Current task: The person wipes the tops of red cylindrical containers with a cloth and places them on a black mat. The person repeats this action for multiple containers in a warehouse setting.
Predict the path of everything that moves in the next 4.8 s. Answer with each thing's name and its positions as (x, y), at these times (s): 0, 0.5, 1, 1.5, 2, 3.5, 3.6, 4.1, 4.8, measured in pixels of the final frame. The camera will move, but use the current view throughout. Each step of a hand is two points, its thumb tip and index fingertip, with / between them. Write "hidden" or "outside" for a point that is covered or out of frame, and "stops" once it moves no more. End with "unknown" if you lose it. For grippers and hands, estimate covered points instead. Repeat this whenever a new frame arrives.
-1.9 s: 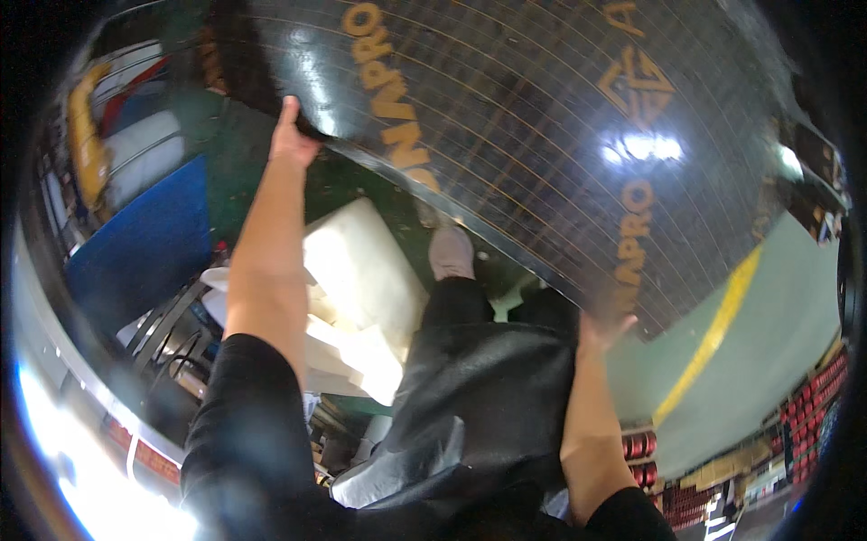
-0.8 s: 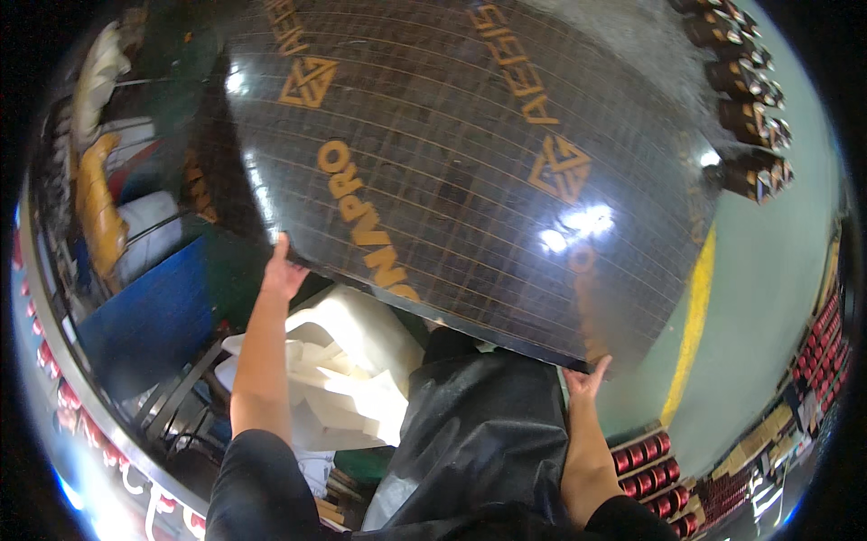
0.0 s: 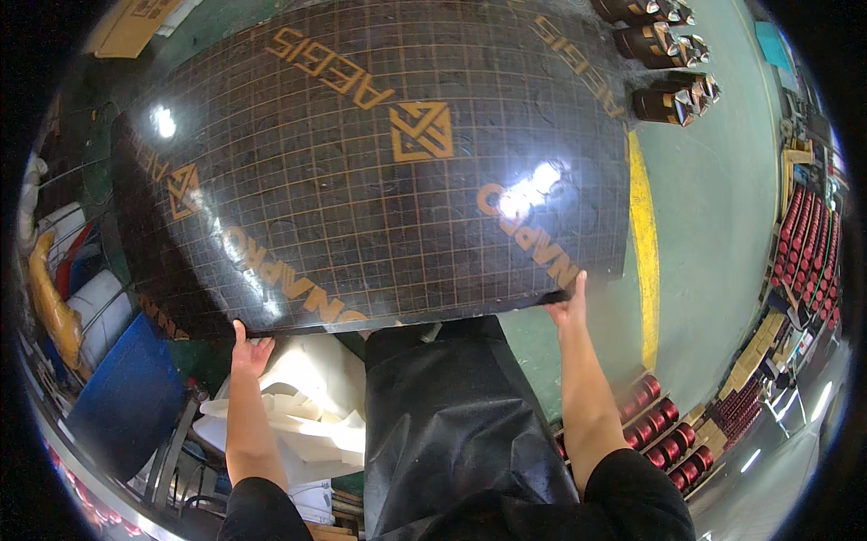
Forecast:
large black board with orange lettering: (373, 169) (343, 146) (342, 148) (342, 148) (342, 148) hidden hidden hidden hidden
dark blue cloth: hidden hidden hidden (445, 525) (437, 521) outside outside (435, 531) (431, 515)
small white wad: hidden hidden hidden hidden (453, 516) outside outside (604, 516) hidden
left hand: (236, 321)/(257, 323) (245, 312)/(266, 315) (378, 437)/(370, 429) (531, 466)/(532, 464) (438, 512)/(440, 516) outside outside (593, 524)/(593, 515) (649, 443)/(646, 432)
right hand: (584, 271)/(562, 271) (576, 184)/(568, 200) (485, 296)/(488, 275) (433, 362)/(435, 343) (418, 490)/(406, 475) outside outside (424, 533)/(418, 529) (431, 517)/(412, 516)

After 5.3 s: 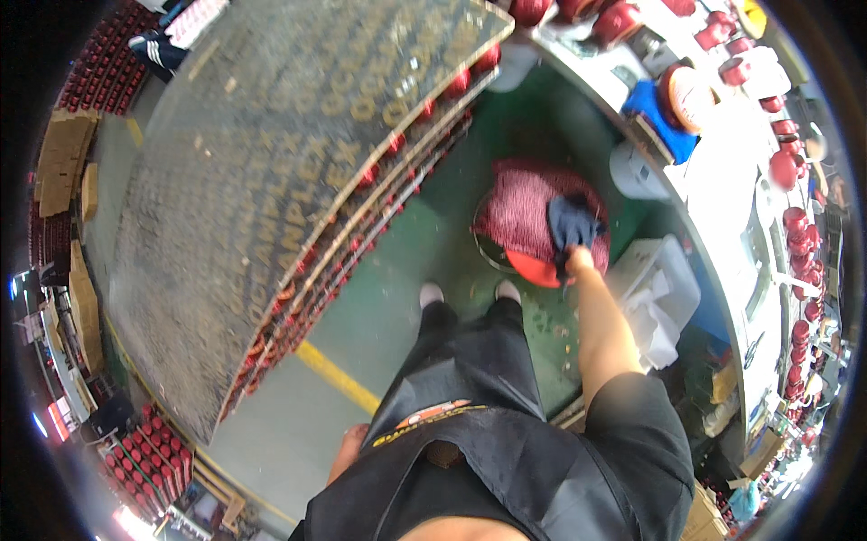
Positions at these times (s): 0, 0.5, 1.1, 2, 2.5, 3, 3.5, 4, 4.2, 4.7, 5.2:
dark blue cloth: (572, 227) (560, 242) (560, 242) (560, 242) (560, 242) (560, 242) (560, 242) (564, 236) (560, 235) (535, 149) (517, 136)
small white wad: hidden (314, 316) (242, 180) outside outside hidden outside outside outside outside outside
round red bottle with gold rim: hidden outside outside outside outside outside outside (383, 95) (407, 123) (486, 79) (515, 49)
left hand: (365, 425)/(371, 425) (341, 330)/(343, 338) (274, 186)/(267, 179) outside outside outside outside (321, 3)/(351, 12) (354, 32)/(374, 38) outside outside
right hand: (568, 260)/(566, 247) (545, 187)/(548, 177) (480, 226)/(479, 220) outside (580, 13)/(585, 2) outside (442, 2)/outside (575, 237)/(595, 237) (569, 234)/(572, 240) (558, 166)/(540, 131) (536, 100)/(524, 92)

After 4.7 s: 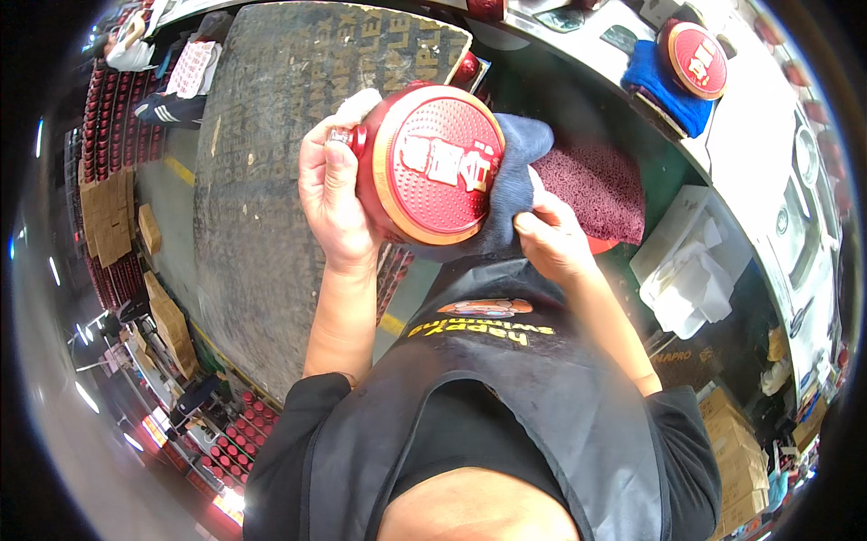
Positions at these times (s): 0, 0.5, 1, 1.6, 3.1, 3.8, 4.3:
dark blue cloth: (512, 183) (490, 181) (461, 196) (405, 263) (339, 296) (455, 288) (625, 275)
small white wad: (359, 105) (333, 145) (271, 219) (202, 339) (190, 353) (252, 82) outside
round red bottle with gold rim: (431, 165) (416, 183) (378, 227) (292, 311) (202, 347) stops
round red bottle with gold rim: (485, 8) (485, 8) (485, 8) (485, 8) (485, 8) (485, 8) outside
left hand: (337, 149)/(352, 115) (345, 228)/(331, 157) (279, 287)/(272, 220) (210, 359)/(209, 336) (191, 352)/(188, 348) (285, 84)/(287, 64) outside
right hand: (517, 220)/(506, 175) (483, 167)/(479, 146) (451, 182)/(440, 158) (409, 252)/(391, 218) (328, 272)/(330, 254) (532, 306)/(493, 270) (640, 273)/(623, 240)

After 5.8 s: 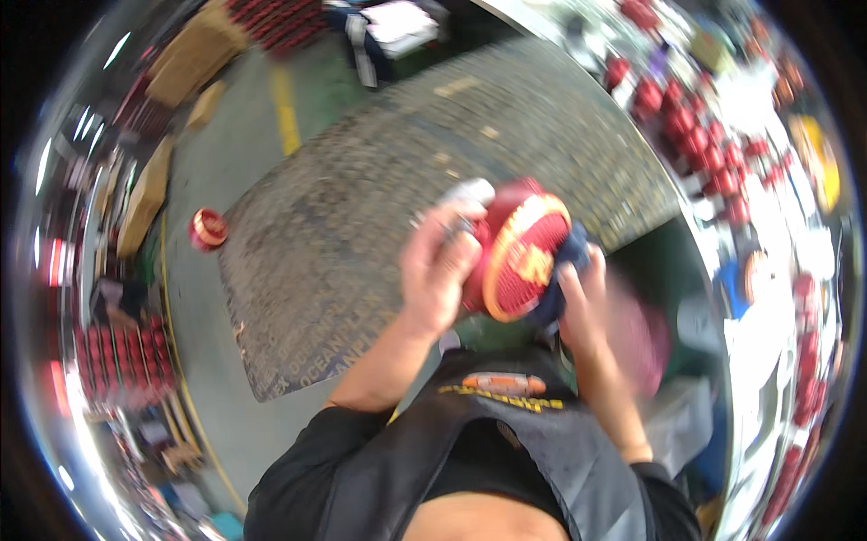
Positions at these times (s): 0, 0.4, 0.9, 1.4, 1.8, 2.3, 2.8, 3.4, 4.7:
dark blue cloth: (566, 270) (482, 277) (497, 264) (523, 273) (645, 300) (717, 377) (709, 338) (744, 250) (524, 235)
small white wad: (469, 193) (211, 267) (193, 263) (273, 177) (429, 74) (601, 47) (626, 53) (685, 75) (204, 315)
round red bottle with gold rim: (515, 252) (242, 286) (215, 272) stops
round red bottle with gold rim: hidden hidden hidden hidden hidden (595, 70) (602, 65) (688, 124) (224, 323)
left hand: (475, 238)/(478, 209) (224, 281)/(222, 267) (199, 265)/(195, 260) (194, 266)/(185, 262) (431, 84)/(438, 77) (613, 54)/(594, 39) (610, 44)/(601, 41) (679, 72)/(678, 75) (212, 316)/(207, 314)
right hand: (564, 262)/(572, 244) (534, 255)/(547, 218) (531, 223)/(535, 210) (581, 240)/(570, 223) (702, 307)/(688, 280) (732, 384)/(725, 365) (735, 361)/(723, 343) (752, 275)/(745, 249) (578, 179)/(581, 162)

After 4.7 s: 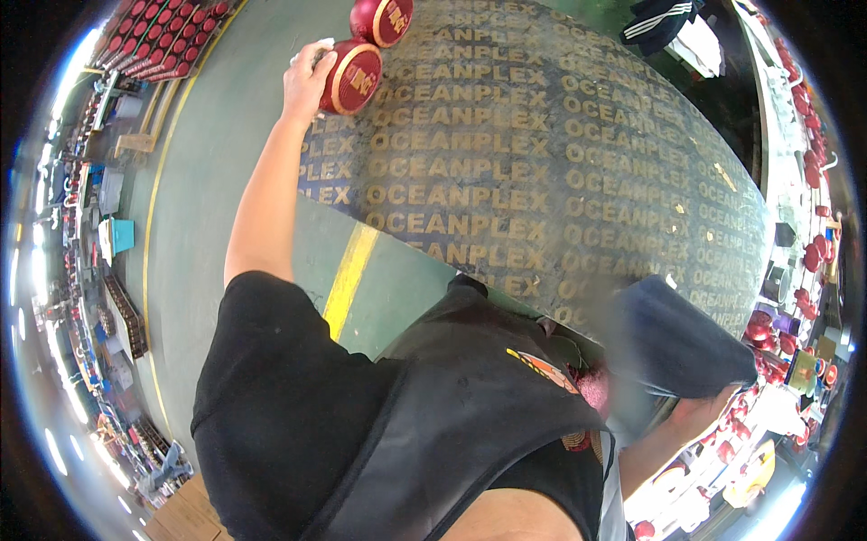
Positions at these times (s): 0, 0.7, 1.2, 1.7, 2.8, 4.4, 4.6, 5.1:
dark blue cloth: (671, 341) (674, 421) (670, 483) (649, 486) (728, 442) (663, 342) (662, 338) (659, 326)
small white wad: (324, 45) (343, 15) (792, 282) hidden hidden (332, 145) (334, 141) (331, 147)
round red bottle with gold rim: (760, 327) (760, 327) (760, 327) (754, 317) (755, 430) (363, 169) stops
left hand: (334, 54)/(328, 46) (385, 26)/(368, 4) (789, 293)/(787, 288) (767, 323)/(770, 310) (779, 419)/(779, 410) (347, 165)/(343, 149) (351, 162)/(346, 145) (353, 161)/(342, 148)
right hand: (731, 380)/(735, 364) (702, 461)/(711, 444) (677, 489)/(680, 482) (648, 514)/(657, 502) (724, 439)/(732, 444) (712, 341)/(714, 334) (710, 338)/(711, 331) (709, 320)/(713, 314)

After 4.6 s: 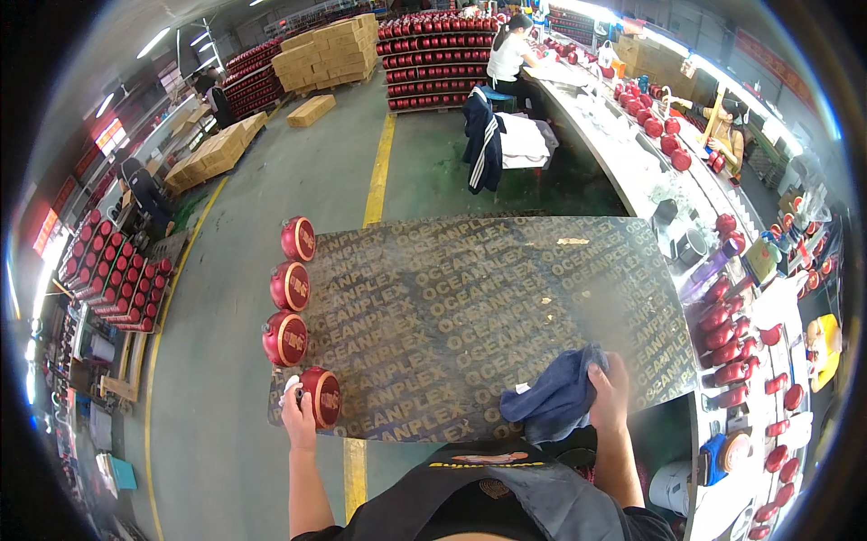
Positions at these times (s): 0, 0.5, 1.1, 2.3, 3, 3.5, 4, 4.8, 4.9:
dark blue cloth: (555, 395) (548, 390) (553, 383) (688, 458) (708, 475) (732, 426) (724, 412) (708, 405) (704, 400)
small white wad: (291, 384) (290, 389) (244, 390) (699, 309) (745, 378) (755, 367) (741, 349) (710, 337) (702, 328)
round red bottle with gold rim: (318, 398) (318, 397) (273, 399) hidden hidden hidden hidden (552, 411) (552, 411)
round red bottle with gold rim: (730, 396) (730, 396) (730, 396) (730, 396) (734, 397) (739, 398) (725, 382) (703, 373) (699, 368)
left hand: (306, 395)/(299, 385) (307, 394)/(298, 388) (256, 389)/(248, 385) (698, 318)/(699, 318) (744, 387)/(745, 381) (752, 371)/(749, 368) (739, 353)/(736, 351) (704, 347)/(702, 339) (698, 338)/(695, 331)
right hand: (592, 363)/(594, 358) (582, 354)/(584, 348) (588, 347)/(587, 334) (710, 462)/(705, 452) (716, 482)/(714, 476) (734, 424)/(736, 424) (730, 408)/(727, 407) (717, 395)/(714, 391) (713, 391)/(711, 385)

